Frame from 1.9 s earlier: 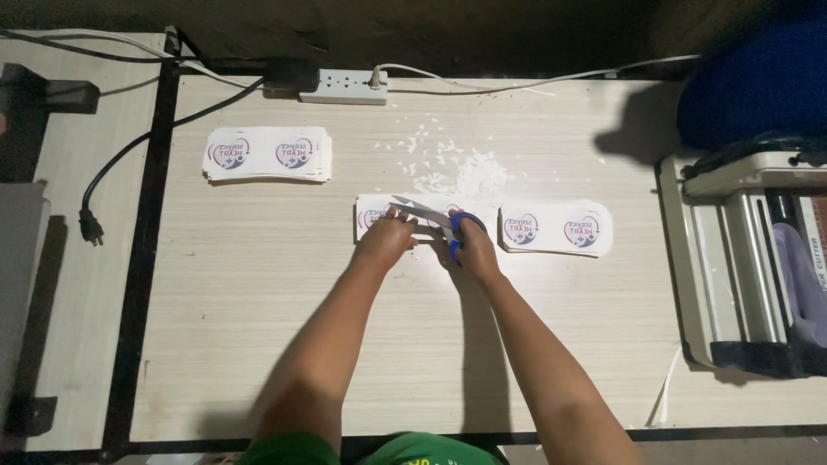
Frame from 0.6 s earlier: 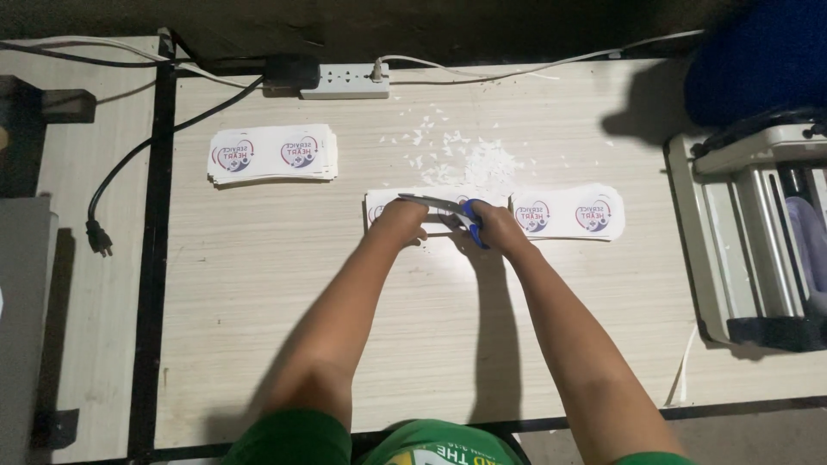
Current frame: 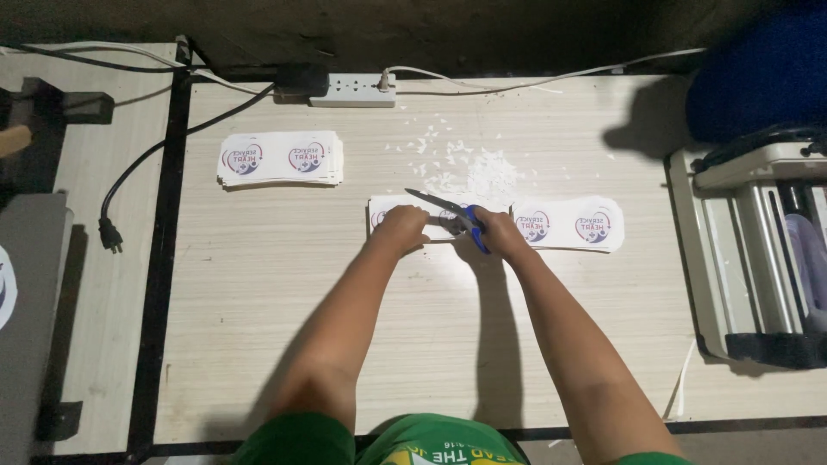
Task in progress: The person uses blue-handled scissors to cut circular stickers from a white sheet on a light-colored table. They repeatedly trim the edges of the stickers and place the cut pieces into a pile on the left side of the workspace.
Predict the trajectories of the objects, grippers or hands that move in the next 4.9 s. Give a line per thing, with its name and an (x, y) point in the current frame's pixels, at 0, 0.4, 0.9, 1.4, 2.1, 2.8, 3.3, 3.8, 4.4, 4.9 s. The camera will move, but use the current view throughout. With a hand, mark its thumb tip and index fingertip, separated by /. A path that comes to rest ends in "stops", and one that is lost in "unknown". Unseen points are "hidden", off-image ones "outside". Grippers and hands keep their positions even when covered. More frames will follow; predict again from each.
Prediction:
blue-handled scissors: (463, 214) (456, 215) (534, 155) (462, 236) (502, 247) (500, 242) (516, 237) (518, 227) (531, 201) (504, 199)
white sticker sheet with two logos: (428, 217) (429, 216) (423, 216) (440, 194) (419, 170) (433, 171) (462, 212) (459, 214) (472, 239) (428, 192)
left hand: (425, 238)/(421, 226) (425, 233)/(422, 229) (432, 219)/(427, 202) (439, 200)/(443, 197) (412, 200)/(412, 190) (425, 199)/(423, 185) (434, 216)/(437, 200) (433, 219)/(434, 199) (447, 235)/(457, 224) (445, 212)/(454, 211)
right hand: (474, 228)/(473, 224) (478, 228)/(472, 220) (509, 173)/(509, 169) (475, 241)/(469, 230) (506, 276)/(483, 268) (499, 268)/(485, 269) (528, 264)/(496, 261) (526, 255)/(503, 253) (503, 224)/(504, 225) (480, 219)/(475, 221)

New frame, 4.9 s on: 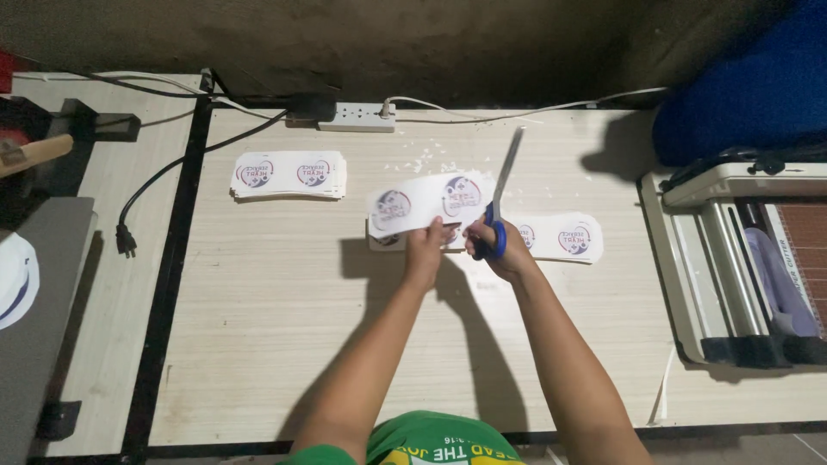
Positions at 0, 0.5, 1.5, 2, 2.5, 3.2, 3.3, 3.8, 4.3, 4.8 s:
blue-handled scissors: (496, 207) (499, 229) (509, 199) (513, 190) (509, 223) (581, 183) (600, 187) (607, 181) (611, 182) (468, 205)
white sticker sheet with two logos: (426, 204) (414, 192) (449, 195) (454, 201) (440, 216) (509, 218) (530, 216) (551, 207) (553, 204) (562, 223)
left hand: (442, 221)/(450, 221) (423, 211)/(434, 219) (437, 210)/(425, 178) (443, 214)/(435, 180) (425, 225)/(422, 195) (472, 213)/(477, 193) (485, 209)/(489, 201) (525, 206)/(522, 192) (527, 206)/(520, 188) (426, 230)/(413, 205)
right hand: (475, 224)/(470, 228) (511, 251)/(491, 257) (521, 223)/(503, 229) (522, 214)/(514, 221) (511, 238)/(515, 248) (550, 200)/(559, 200) (570, 203)/(579, 203) (600, 199)/(605, 193) (599, 198)/(605, 187) (477, 214)/(482, 197)

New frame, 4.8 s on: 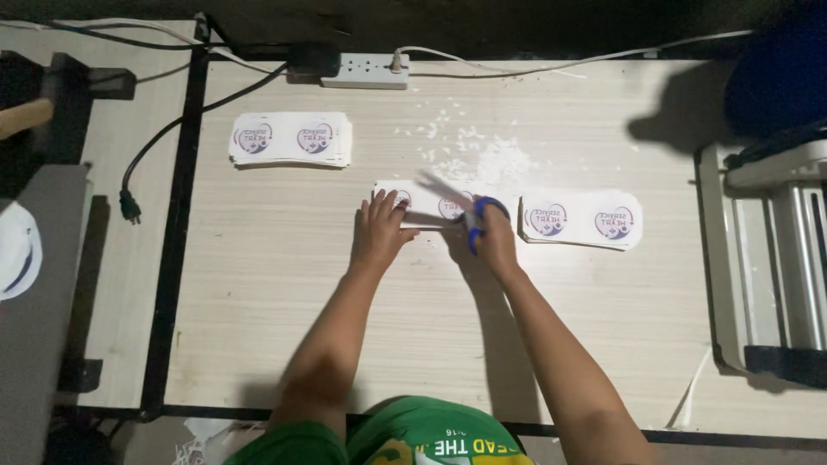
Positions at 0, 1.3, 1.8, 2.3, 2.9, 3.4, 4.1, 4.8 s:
blue-handled scissors: (465, 207) (464, 198) (479, 190) (471, 204) (503, 238) (497, 230) (505, 213) (507, 200)
white sticker sheet with two logos: (425, 205) (436, 203) (436, 207) (435, 172) (414, 155) (418, 154) (443, 189) (456, 213)
left hand: (417, 231)/(405, 202) (388, 220)/(390, 214) (400, 221)/(380, 186) (445, 211)/(436, 196) (403, 186)/(409, 179) (405, 186)/(412, 181) (418, 210)/(413, 188) (430, 228)/(431, 202)
right hand: (475, 217)/(482, 199) (459, 223)/(459, 214) (483, 217)/(480, 204) (477, 215)/(475, 200) (501, 267)/(494, 261) (498, 256)/(493, 255) (503, 241)/(501, 242) (486, 224)/(497, 229)

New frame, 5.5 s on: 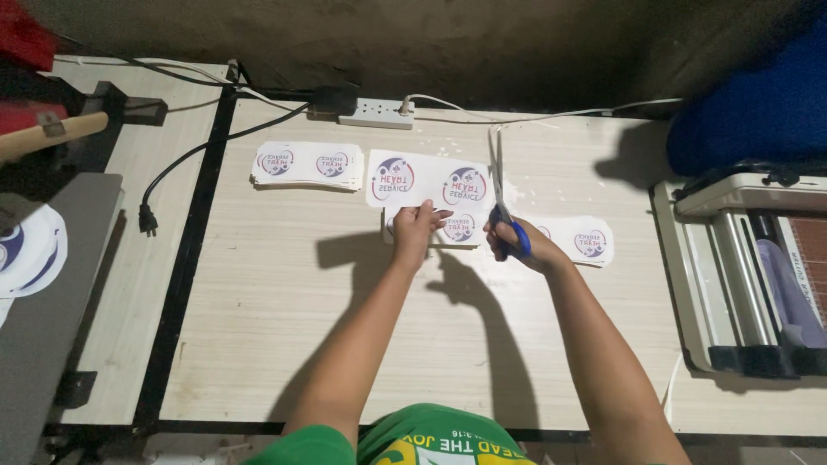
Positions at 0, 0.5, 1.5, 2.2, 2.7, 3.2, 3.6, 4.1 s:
blue-handled scissors: (500, 207) (503, 213) (510, 203) (611, 197) (616, 197) (619, 194) (517, 193) (463, 207)
white sticker sheet with two logos: (428, 182) (423, 178) (446, 201) (538, 226) (560, 223) (561, 218) (567, 223) (567, 223)
left hand: (429, 200)/(438, 209) (424, 196)/(432, 200) (431, 202)/(430, 186) (506, 210)/(513, 202) (532, 203)/(537, 198) (534, 201)/(536, 192) (451, 222)/(448, 198) (428, 222)/(427, 222)
right hand: (493, 222)/(488, 227) (502, 236)/(504, 243) (504, 220)/(512, 231) (582, 211)/(589, 211) (615, 220)/(623, 213) (611, 213)/(616, 205) (523, 218)/(525, 197) (476, 226)/(476, 214)

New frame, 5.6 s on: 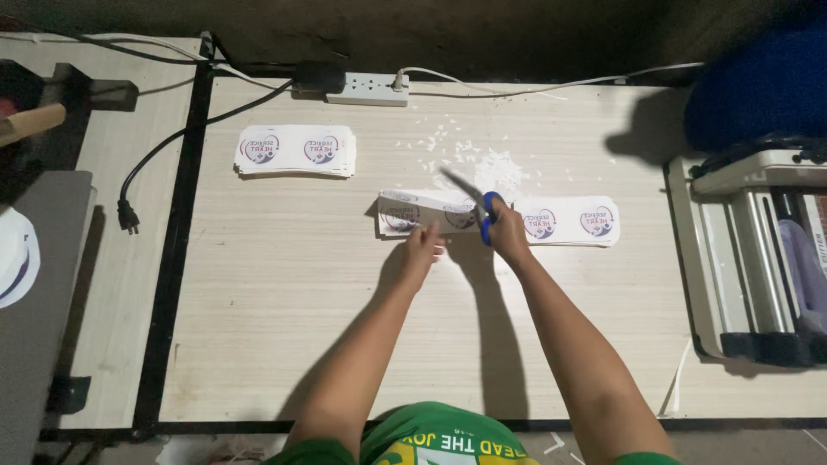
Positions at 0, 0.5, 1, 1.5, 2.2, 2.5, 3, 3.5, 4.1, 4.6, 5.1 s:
blue-handled scissors: (479, 200) (515, 211) (493, 226) (503, 220) (517, 199) (537, 177) (518, 186) (511, 212) (520, 199) (524, 201) (533, 189)
white sticker sheet with two logos: (429, 212) (417, 181) (420, 164) (447, 183) (452, 210) (466, 225) (436, 173) (425, 165) (464, 197) (464, 205) (466, 236)
left hand: (436, 224)/(436, 233) (421, 202)/(427, 197) (426, 186)/(434, 182) (431, 199)/(415, 164) (438, 220)/(441, 179) (440, 223)/(454, 204) (437, 191)/(445, 196) (423, 185)/(432, 186) (444, 202)/(439, 181) (447, 207)/(442, 185) (456, 224)/(461, 213)
right hand: (481, 214)/(479, 213) (488, 234)/(503, 222) (496, 247)/(483, 251) (507, 238)/(491, 244) (504, 217)/(504, 225) (510, 201)/(516, 197) (503, 205)/(501, 207) (521, 239)/(502, 240) (524, 226)/(515, 229) (524, 225)/(521, 230) (515, 215)/(517, 209)

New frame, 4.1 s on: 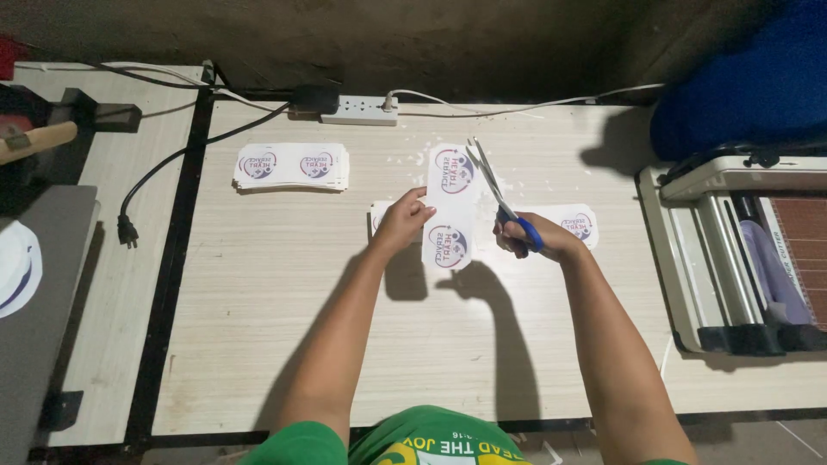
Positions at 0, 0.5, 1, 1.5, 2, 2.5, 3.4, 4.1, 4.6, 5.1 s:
blue-handled scissors: (501, 203) (506, 205) (513, 198) (611, 197) (603, 201) (591, 193) (456, 209) (461, 212) (492, 216) (494, 219)
white sticker sheet with two logos: (451, 208) (452, 215) (455, 243) (541, 207) (547, 210) (550, 217) stops
white sticker sheet with two logos: (413, 221) (413, 221) (413, 221) (413, 221) (413, 221) (413, 221) (423, 219) (418, 200) (408, 179) (404, 177)
left hand: (433, 211)/(427, 193) (436, 215)/(431, 196) (445, 231)/(449, 222) (507, 209)/(511, 205) (514, 213)/(518, 205) (485, 214)/(484, 196) (408, 213)/(417, 211) (431, 197)/(436, 200) (419, 181)/(419, 175) (412, 180)/(407, 172)
right hand: (506, 225)/(499, 233) (506, 225)/(505, 234) (499, 221)/(500, 218) (583, 208)/(591, 208) (597, 226)/(604, 219) (580, 209)/(590, 201) (469, 224)/(469, 213) (461, 217)/(465, 207) (502, 233)/(484, 243) (491, 239)/(493, 248)

